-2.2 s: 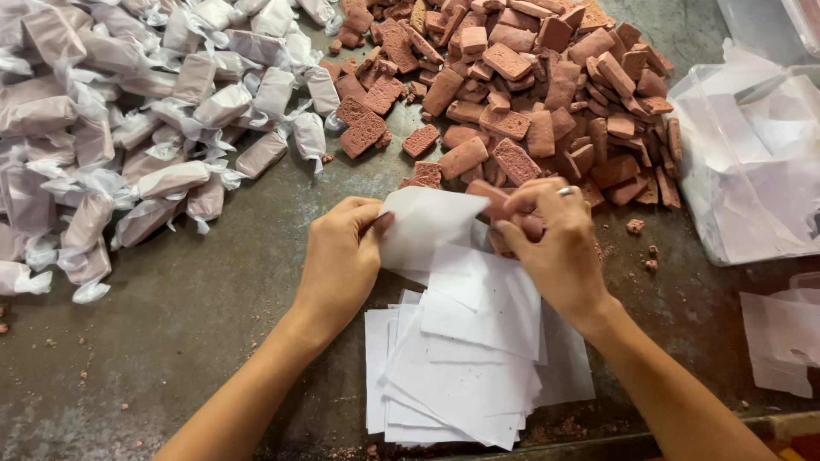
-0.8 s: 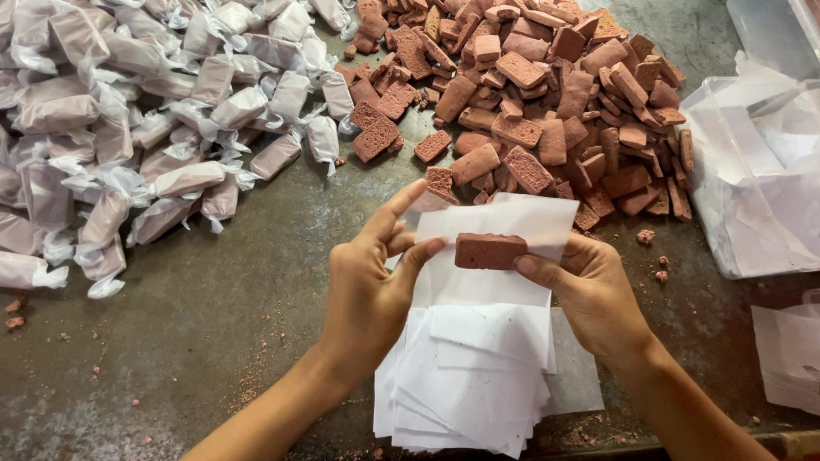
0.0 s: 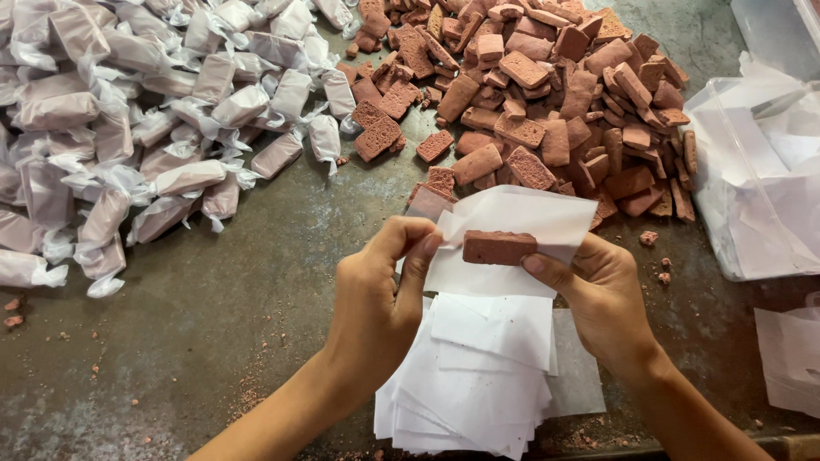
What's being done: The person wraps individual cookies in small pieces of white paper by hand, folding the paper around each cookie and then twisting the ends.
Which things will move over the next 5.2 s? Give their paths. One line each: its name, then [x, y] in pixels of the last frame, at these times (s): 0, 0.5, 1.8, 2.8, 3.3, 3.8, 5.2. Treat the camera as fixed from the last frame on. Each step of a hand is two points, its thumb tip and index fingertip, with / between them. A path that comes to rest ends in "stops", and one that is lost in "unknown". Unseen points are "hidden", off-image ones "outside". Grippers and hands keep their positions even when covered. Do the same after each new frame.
reddish-brown rectangular cookie: [498, 247] [500, 246] [473, 222] [481, 247] [512, 271] [518, 248] hidden
white wrapping paper sheet: [506, 243] [508, 240] [478, 217] [491, 241] [512, 271] [518, 248] hidden
white wrapping paper sheet: hidden hidden [562, 177] [562, 177] [562, 177] [562, 177] [473, 208]
left hand: [432, 241]/[435, 249] [444, 245]/[435, 248] [467, 232]/[443, 187] [477, 254]/[454, 262] [513, 289]/[511, 260] [490, 276]/[494, 233] [450, 230]/[444, 205]
right hand: [529, 265]/[529, 233] [530, 265]/[529, 235] [504, 226]/[503, 211] [609, 298]/[550, 288] [530, 256]/[533, 257] [539, 231]/[545, 227] [543, 233]/[545, 218]

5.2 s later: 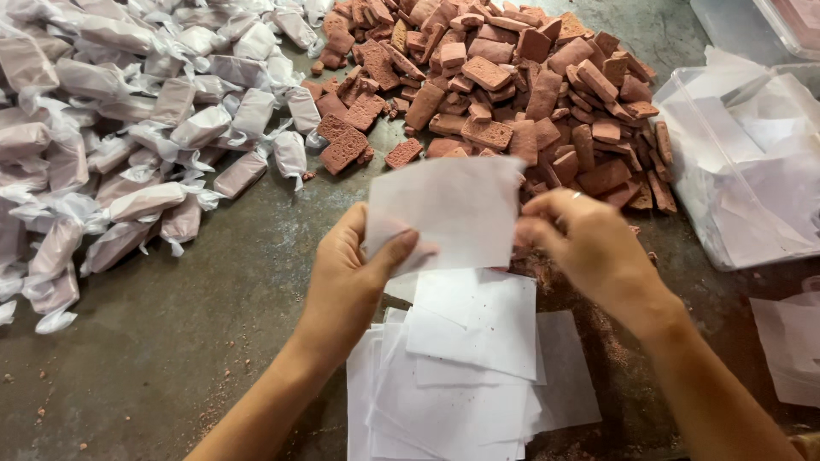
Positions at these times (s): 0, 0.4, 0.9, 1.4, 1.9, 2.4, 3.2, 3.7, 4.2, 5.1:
reddish-brown rectangular cookie: hidden [502, 239] [476, 259] [489, 248] [470, 271] [475, 272] [492, 273] hidden hidden hidden
white wrapping paper sheet: [443, 213] [437, 238] [479, 258] [490, 254] [472, 270] [479, 274] [495, 275] hidden hidden hidden
reddish-brown rectangular cookie: hidden hidden hidden hidden hidden hidden hidden [504, 236] [460, 257] [467, 267]
white wrapping paper sheet: [389, 228] [389, 228] [389, 228] [389, 228] [389, 228] [389, 228] [389, 228] [419, 223] [450, 263] [471, 268]
left hand: [415, 235]/[410, 210] [429, 255]/[449, 232] [465, 275]/[461, 254] [405, 232]/[418, 193] [467, 274]/[434, 277] [463, 282]/[466, 261] [460, 298]/[481, 298] [384, 222]/[368, 231] [454, 269]/[463, 247] [462, 269]/[454, 249]
right hand: [520, 235]/[522, 220] [526, 237]/[530, 223] [495, 268]/[492, 251] [517, 254]/[505, 241] [480, 281]/[486, 207] [518, 275]/[519, 259] [506, 249]/[504, 239] [503, 264]/[510, 221] [468, 292]/[460, 277] [489, 280]/[471, 258]

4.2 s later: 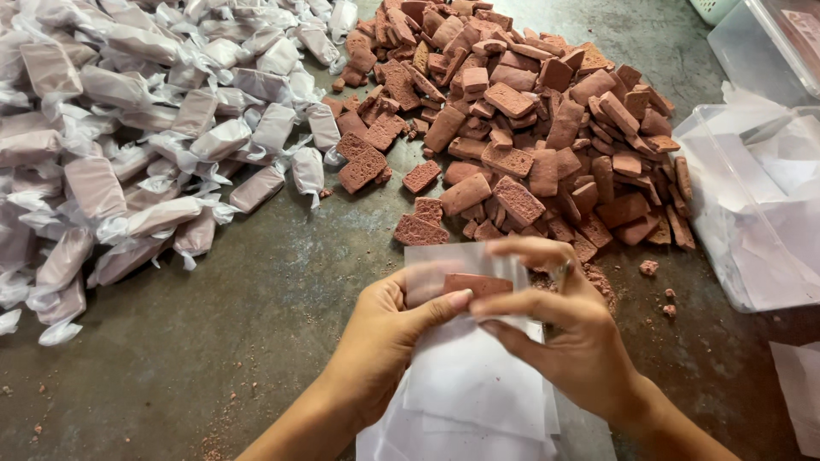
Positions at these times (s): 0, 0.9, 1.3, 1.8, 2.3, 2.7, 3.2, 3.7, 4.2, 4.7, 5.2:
reddish-brown rectangular cookie: [477, 287] [482, 297] [488, 300] [513, 279] [489, 305] [509, 313] [507, 297] hidden hidden hidden hidden
white wrapping paper sheet: [466, 292] [485, 297] [490, 300] [509, 286] [488, 305] [508, 313] [506, 297] hidden hidden hidden hidden
reddish-brown rectangular cookie: [518, 201] [518, 201] [518, 201] [518, 201] [518, 201] [518, 201] [518, 201] [518, 201] [551, 211] [509, 269] [487, 291]
white wrapping paper sheet: hidden hidden hidden hidden hidden hidden hidden [487, 356] [474, 325] [473, 279] [440, 262]
left hand: [471, 300]/[480, 276] [480, 300]/[470, 278] [479, 298]/[461, 286] [425, 281]/[398, 192] [494, 318]/[440, 237] [511, 333]/[501, 306] [482, 326]/[489, 271] [392, 249]/[421, 188] [429, 292]/[437, 240] [424, 267]/[430, 265] [392, 236]/[398, 243]
right hand: [484, 324]/[477, 309] [503, 311]/[485, 286] [508, 309]/[495, 283] [534, 287]/[523, 268] [515, 299]/[517, 230] [517, 320]/[524, 300] [533, 282]/[542, 280] [565, 250]/[544, 267] [565, 233]/[579, 221] [529, 280]/[525, 260] [504, 295]/[492, 283]

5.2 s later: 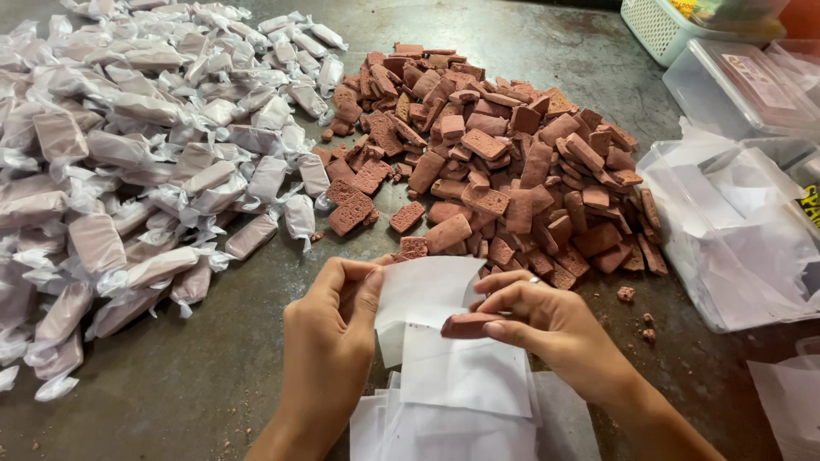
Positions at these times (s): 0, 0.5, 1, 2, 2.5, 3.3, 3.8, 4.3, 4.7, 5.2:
reddish-brown rectangular cookie: [474, 325] [471, 340] [472, 335] [491, 320] [457, 332] [496, 323] [496, 349] hidden hidden hidden
white wrapping paper sheet: [425, 301] [454, 323] [477, 334] [490, 316] [462, 323] [495, 322] [494, 348] hidden hidden hidden
white wrapping paper sheet: hidden [440, 288] [440, 288] [440, 288] [440, 288] [440, 288] [440, 288] [406, 272] [313, 212] [349, 214]
left hand: [381, 278]/[387, 284] [450, 335]/[434, 285] [447, 335]/[429, 275] [401, 300]/[406, 247] [462, 335]/[440, 314] [470, 355]/[479, 307] [488, 386]/[488, 377] [379, 287]/[362, 286] [291, 235]/[280, 230] [319, 252]/[324, 231]
right hand: [490, 328]/[479, 317] [511, 337]/[500, 253] [513, 356]/[480, 314] [517, 325]/[499, 308] [546, 398]/[503, 250] [525, 304]/[519, 298] [495, 312]/[511, 299] [509, 298]/[503, 261] [520, 290]/[495, 275] [533, 306]/[475, 303]

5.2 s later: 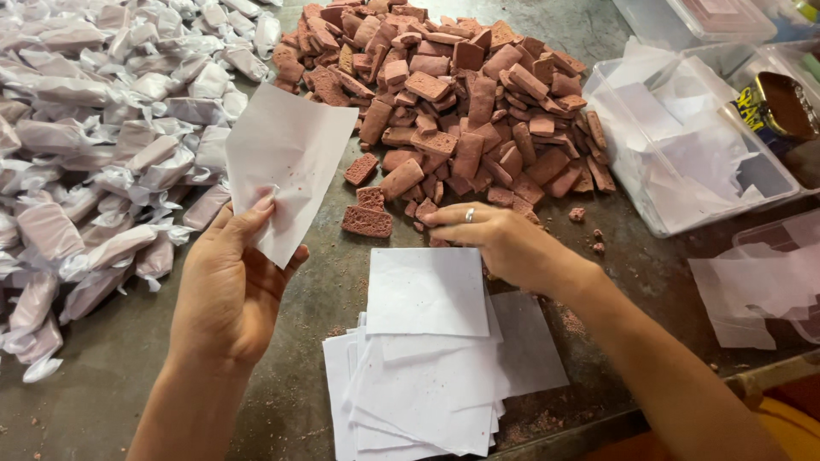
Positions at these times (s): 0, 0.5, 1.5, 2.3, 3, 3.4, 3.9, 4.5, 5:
reddish-brown rectangular cookie: hidden hidden [432, 255] [446, 239] [416, 254] [427, 270] [434, 252] [461, 277] hidden
white wrapping paper sheet: [288, 166] [348, 219] [436, 255] [444, 237] [412, 242] [426, 270] [432, 252] [459, 277] hidden
left hand: [263, 207]/[268, 187] [331, 233]/[314, 216] [347, 230]/[306, 182] [338, 224]/[296, 162] [402, 252]/[389, 255] [422, 274]/[427, 264] [414, 272]/[413, 250] [456, 314]/[428, 309] [440, 300]/[413, 226]
right hand: [485, 235]/[431, 240] [511, 242]/[497, 222] [455, 260]/[448, 237] [472, 242]/[459, 224] [446, 243]/[467, 253] [446, 282]/[443, 270] [463, 255]/[464, 238] [461, 248]/[479, 237] [484, 232]/[474, 220]

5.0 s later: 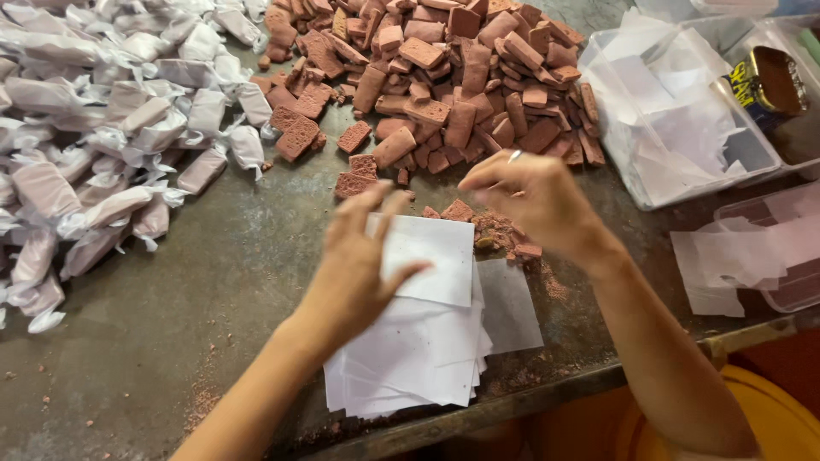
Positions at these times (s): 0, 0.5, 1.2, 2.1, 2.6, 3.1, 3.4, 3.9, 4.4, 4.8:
reddish-brown rectangular cookie: hidden hidden hidden [492, 140] [451, 176] [441, 197] [454, 184] [433, 221] [416, 253] [429, 248]
white wrapping paper sheet: [420, 260] [374, 276] [393, 299] [383, 291] [398, 283] [397, 252] [393, 244] [382, 234] [383, 215] [369, 205]
stack of white paper sheets: [405, 336] [359, 353] [376, 369] stops
left hand: [430, 266]/[406, 193] [439, 377]/[437, 347] [391, 301]/[384, 258] [347, 262]/[337, 254] [354, 255]/[358, 240] [350, 248]/[348, 246] [338, 234]/[351, 215] [343, 226]/[329, 228] [360, 234]/[347, 202] [330, 210]/[320, 217]
right hand: [474, 200]/[465, 189] [545, 240]/[529, 224] [531, 199]/[518, 176] [504, 145]/[499, 140] [464, 179]/[461, 171] [457, 199]/[453, 197] [475, 192]/[471, 181] [447, 223]/[446, 212] [432, 250]/[426, 238] [442, 243]/[438, 233]

